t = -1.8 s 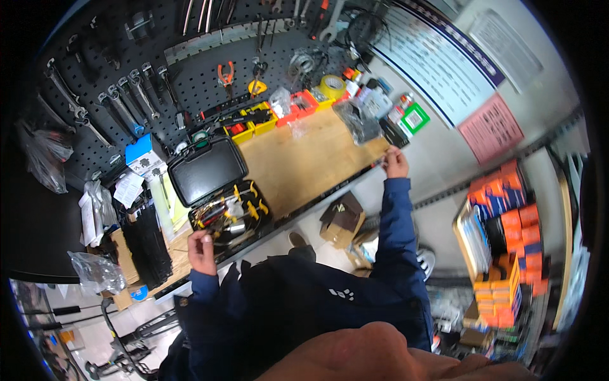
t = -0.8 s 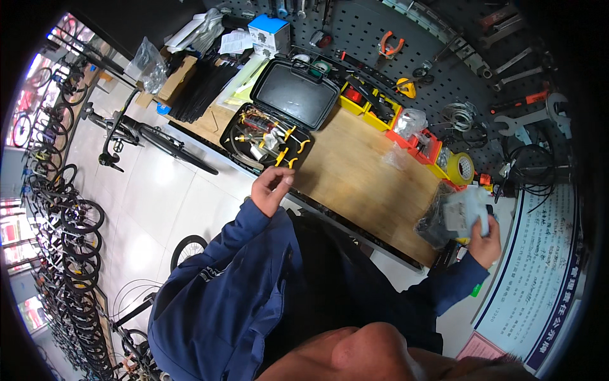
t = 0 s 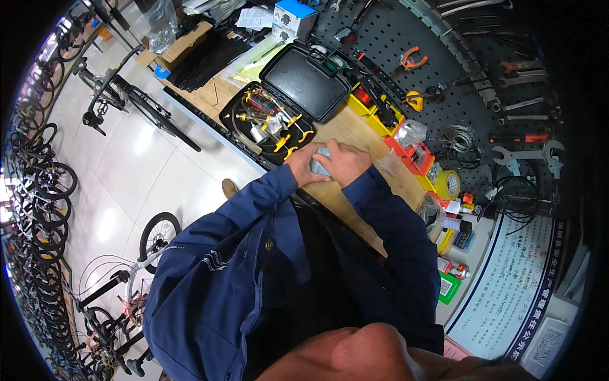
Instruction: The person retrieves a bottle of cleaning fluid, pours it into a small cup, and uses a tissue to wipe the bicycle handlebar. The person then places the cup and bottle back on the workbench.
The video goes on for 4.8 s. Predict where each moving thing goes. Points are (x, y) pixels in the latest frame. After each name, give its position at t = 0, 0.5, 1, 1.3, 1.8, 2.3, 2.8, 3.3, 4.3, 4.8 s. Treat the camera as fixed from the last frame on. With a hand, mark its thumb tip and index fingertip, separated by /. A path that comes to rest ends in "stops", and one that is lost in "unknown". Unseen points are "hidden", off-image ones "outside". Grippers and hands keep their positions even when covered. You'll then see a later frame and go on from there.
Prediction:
pale blue plastic fluid bottle: (322, 162) (322, 163) (323, 165) (323, 163) (337, 166) stops
left hand: (327, 178)/(326, 150) (326, 179)/(327, 148) (328, 180)/(327, 148) (328, 181)/(327, 148) (324, 170)/(328, 151) (326, 161)/(331, 152) (334, 157)/(333, 152) stops
right hand: (317, 158)/(334, 153) (328, 171)/(325, 161) (327, 174)/(321, 155) (334, 167)/(330, 153) (361, 155)/(369, 151) (346, 169)/(352, 160) stops

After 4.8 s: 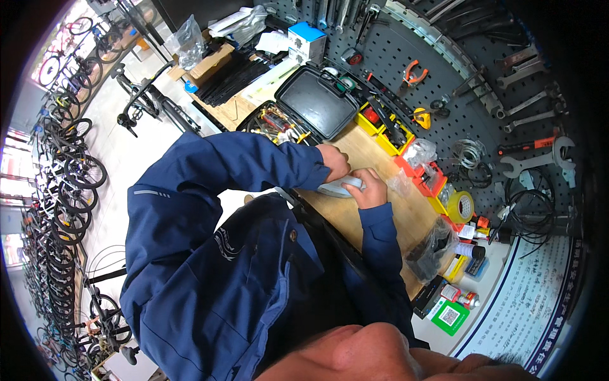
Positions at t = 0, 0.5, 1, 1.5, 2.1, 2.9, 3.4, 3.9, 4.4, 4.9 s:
pale blue plastic fluid bottle: (340, 186) (342, 185) (338, 183) (334, 177) (333, 179) (182, 110) (142, 104) (133, 109) (160, 112) (230, 75)
small translucent bottle stopper: hidden hidden hidden (299, 128) (230, 112) hidden hidden hidden hidden (227, 112)
left hand: (334, 173)/(337, 169) (334, 172)/(335, 167) (320, 177)/(330, 169) (306, 136)/(306, 131) (229, 114)/(224, 115) (180, 132)/(188, 101) (148, 124)/(148, 109) (134, 128)/(134, 113) (163, 133)/(169, 111) (232, 96)/(227, 79)
right hand: (346, 184)/(354, 176) (346, 184)/(354, 176) (341, 184)/(350, 175) (342, 183)/(348, 174) (353, 187)/(360, 178) (200, 111)/(207, 98) (154, 116)/(157, 88) (145, 123)/(144, 102) (170, 136)/(185, 108) (274, 143)/(287, 136)

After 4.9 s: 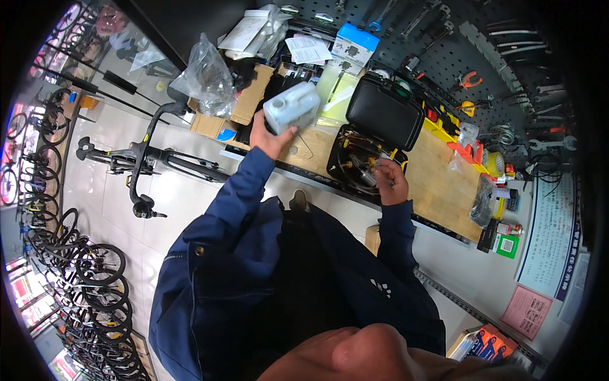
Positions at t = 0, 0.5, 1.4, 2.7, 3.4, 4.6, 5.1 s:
pale blue plastic fluid bottle: (291, 108) (315, 81) (316, 85) stops
small silver funnel cup: (370, 177) (367, 179) (354, 167) (132, 202) (130, 209) (135, 208) (127, 210)
left hand: (294, 130)/(272, 110) (313, 100)/(293, 79) (316, 159)/(319, 150) (155, 204)/(148, 204) (154, 202)/(151, 203) (148, 209)/(146, 209) (158, 225)/(154, 222)
right hand: (374, 173)/(380, 160) (378, 182)/(382, 175) (358, 180)/(368, 170) (134, 200)/(126, 193) (136, 210)/(126, 204) (339, 80)/(339, 68) (333, 72)/(327, 63)

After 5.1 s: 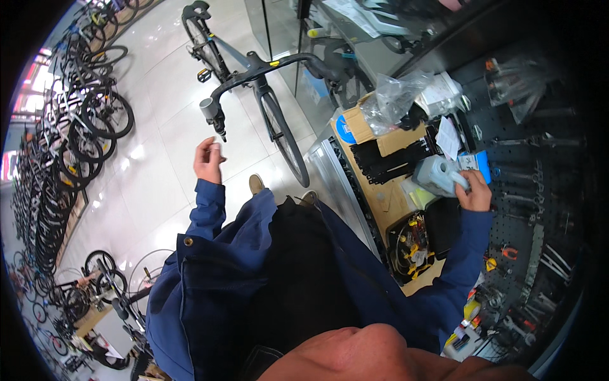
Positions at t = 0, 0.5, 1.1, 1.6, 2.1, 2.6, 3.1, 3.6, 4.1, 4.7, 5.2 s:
pale blue plastic fluid bottle: (439, 177) (314, 151) (267, 118) (263, 96) (263, 98) (262, 100) (261, 100) stops
small silver funnel cup: (208, 108) (208, 108) (208, 108) (217, 109) (220, 110) stops
left hand: (218, 145)/(215, 138) (300, 185)/(289, 127) (238, 142)/(230, 108) (222, 125)/(213, 108) (226, 126)/(218, 107) stops
right hand: (459, 183)/(462, 173) (341, 153)/(342, 137) (273, 144)/(283, 102) (270, 111)/(275, 74) (276, 109)/(273, 75) (279, 110)/(270, 76) (280, 109)/(268, 75) (279, 106)/(265, 73) (278, 105)/(263, 73) stops

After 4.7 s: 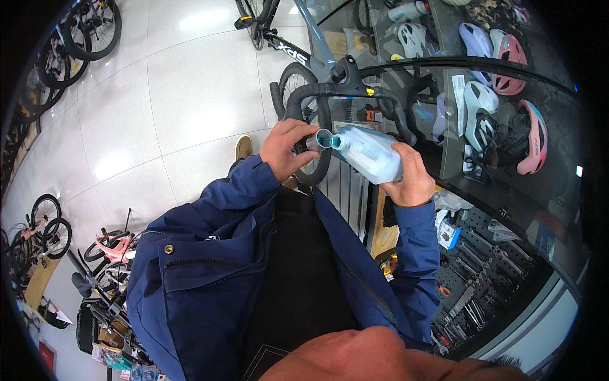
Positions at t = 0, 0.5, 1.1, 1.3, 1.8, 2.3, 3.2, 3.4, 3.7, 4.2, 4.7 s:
pale blue plastic fluid bottle: (368, 154) (371, 155) (389, 177) (391, 205) (381, 253) (375, 278) (398, 250) (399, 250) (405, 268) (402, 293) (403, 291)
small translucent bottle stopper: hidden hidden hidden hidden hidden (392, 245) (412, 245) (419, 258) (421, 271) hidden hidden
left hand: (315, 156)/(318, 130) (314, 156)/(318, 130) (324, 179)/(326, 137) (360, 229)/(384, 174) (371, 264)/(386, 240) (365, 276)/(382, 261) (406, 236)/(409, 234) (408, 251)/(412, 251) (410, 263)/(415, 263) (412, 289)/(417, 292) (407, 290)/(412, 291)
right hand: (384, 176)/(397, 145) (383, 176)/(399, 144) (374, 199)/(397, 167) (370, 219)/(394, 192) (367, 265)/(388, 244) (363, 289)/(385, 278) (390, 259)/(404, 251) (390, 259)/(405, 251) (393, 268)/(408, 263) (392, 292)/(401, 292) (394, 289)/(403, 290)

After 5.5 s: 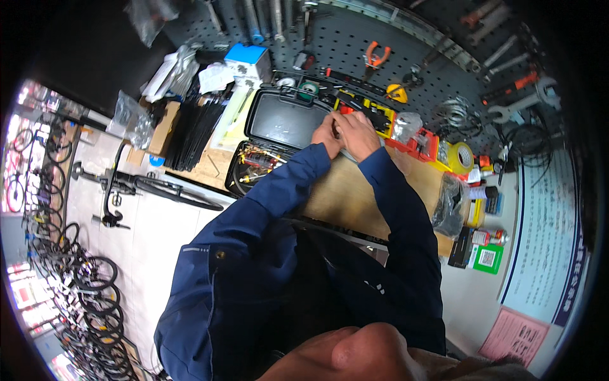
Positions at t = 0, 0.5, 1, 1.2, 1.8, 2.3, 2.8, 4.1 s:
pale blue plastic fluid bottle: (348, 150) (359, 143) (364, 146) stops
left hand: (348, 133)/(338, 112) (353, 141)/(340, 114) (364, 143)/(354, 114) (365, 143)/(359, 117) (367, 142)/(360, 116) (368, 145)/(364, 119) (369, 144)/(362, 118) (367, 143)/(359, 117)
right hand: (340, 131)/(336, 113) (357, 128)/(356, 116) (353, 132)/(356, 118) (350, 127)/(361, 117) (352, 128)/(362, 116) (358, 123)/(374, 122) (358, 123)/(372, 123) (358, 132)/(356, 121)

